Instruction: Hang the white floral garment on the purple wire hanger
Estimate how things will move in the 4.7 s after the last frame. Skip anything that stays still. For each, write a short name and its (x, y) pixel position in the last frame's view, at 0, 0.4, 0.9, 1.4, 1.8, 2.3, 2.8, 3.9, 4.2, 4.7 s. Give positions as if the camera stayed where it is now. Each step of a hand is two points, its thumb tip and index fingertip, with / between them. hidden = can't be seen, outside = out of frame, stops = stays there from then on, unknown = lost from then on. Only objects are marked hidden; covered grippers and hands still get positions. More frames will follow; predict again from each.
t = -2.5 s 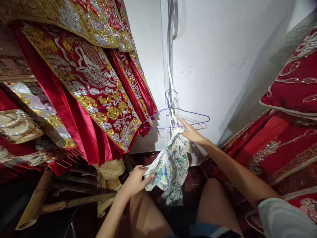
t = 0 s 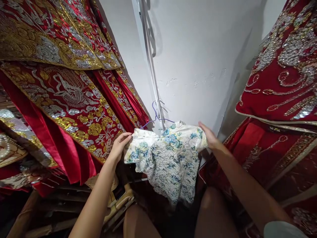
white floral garment: (168, 157) (169, 153) (135, 198) (167, 160) (165, 164) (158, 159) (160, 154) (166, 162) (161, 149) (168, 152)
purple wire hanger: (162, 126) (157, 118) (122, 164) (167, 116) (155, 132) (159, 129) stops
left hand: (132, 135)/(132, 133) (140, 126)/(140, 131) (136, 129)/(148, 143) (142, 161)/(150, 158) (153, 179)/(152, 175) (161, 185)/(159, 178) (167, 185)/(162, 177) (166, 132)/(168, 132) (119, 137)/(121, 141) (128, 140)/(130, 140)
right hand: (195, 124)/(189, 127) (193, 112)/(184, 117) (169, 151)/(165, 148) (208, 125)/(207, 127) (204, 138)/(199, 139) (171, 173)/(172, 180) (169, 177)/(169, 186) (167, 131)/(166, 138) (171, 149)/(172, 157) (181, 167)/(182, 176)

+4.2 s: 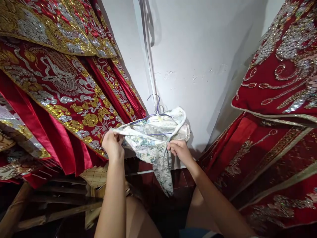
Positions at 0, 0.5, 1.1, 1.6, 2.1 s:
white floral garment: (158, 142) (164, 145) (165, 157) (174, 183) (166, 187)
left hand: (115, 129)/(116, 133) (124, 133)/(126, 133) (141, 151)/(143, 152) (177, 167)/(179, 163) (153, 201)/(153, 200)
right hand: (167, 142)/(168, 150) (176, 160)/(177, 168) (178, 175)/(180, 183) (181, 162)/(167, 170) (178, 167)/(180, 167)

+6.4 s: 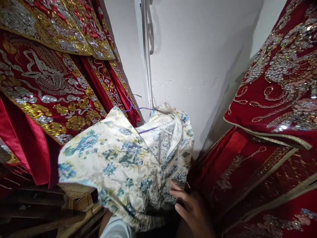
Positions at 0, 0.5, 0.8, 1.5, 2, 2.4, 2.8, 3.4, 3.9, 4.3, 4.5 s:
white floral garment: (136, 165) (152, 169) (143, 173) (143, 170) (143, 167) (151, 160) (153, 155) (155, 159) (149, 160) (150, 157) (157, 160)
right hand: (176, 207)/(170, 194) (175, 193)/(168, 194) (162, 185)/(165, 197) (159, 182)/(160, 186) (159, 184)/(162, 193) (157, 193)/(159, 203) (156, 184)/(159, 194) (152, 141)/(153, 146) (154, 141)/(157, 146) (154, 166)/(159, 172) (161, 170)/(165, 178)

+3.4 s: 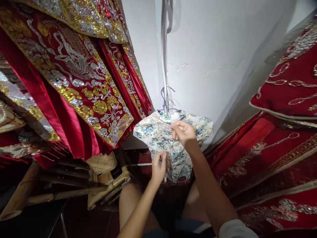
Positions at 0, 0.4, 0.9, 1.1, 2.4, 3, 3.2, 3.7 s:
white floral garment: (171, 142) (166, 142) (165, 141) (171, 144) (165, 156) (165, 155) (169, 153) (163, 151)
purple wire hanger: (167, 112) (167, 112) (167, 112) (167, 112) (167, 112) (167, 112) (167, 112) (175, 116)
left hand: (166, 156)/(168, 155) (167, 119)/(168, 122) (128, 130)/(129, 130) (140, 148)/(140, 148) (142, 148)/(145, 150) (137, 142)/(132, 146) (146, 133)/(142, 135) (147, 116)/(147, 119)
right hand: (171, 124)/(171, 129) (170, 125)/(173, 130) (169, 149)/(174, 154) (176, 153)/(179, 160) (176, 118)/(179, 121) (179, 128)/(184, 133) (179, 130)/(183, 136) (196, 132)/(196, 116)

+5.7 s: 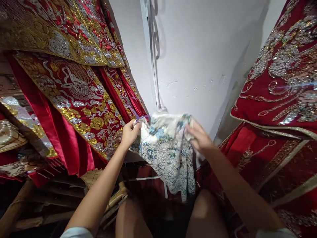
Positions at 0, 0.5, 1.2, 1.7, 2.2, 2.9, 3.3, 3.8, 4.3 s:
white floral garment: (167, 149) (131, 188) (161, 160) (156, 154) (157, 148) (165, 154) (164, 153) (163, 145) (165, 158)
purple wire hanger: (144, 120) (127, 153) (156, 128) (160, 125) stops
left hand: (140, 122)/(138, 127) (147, 126)/(154, 136) (146, 161)/(143, 158) (155, 173)/(152, 167) (163, 181)/(160, 176) (162, 172)/(166, 175) (161, 130)/(162, 132) (132, 122)/(134, 123) (134, 133)/(136, 133)
right hand: (186, 124)/(178, 116) (174, 141)/(171, 146) (196, 135)/(192, 141) (171, 167)/(170, 175) (164, 176)/(165, 184) (168, 126)/(170, 134) (163, 137)/(163, 138) (163, 142)/(165, 148) (176, 161)/(178, 169)

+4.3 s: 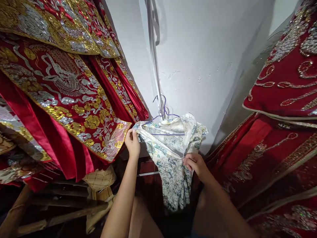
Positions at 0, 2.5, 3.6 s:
white floral garment: (169, 155) (190, 201) (169, 162)
left hand: (135, 130)/(136, 131) (175, 204)/(167, 203) (136, 137)/(140, 140)
right hand: (182, 159)/(185, 167) (204, 213)/(200, 204) (194, 141)/(198, 143)

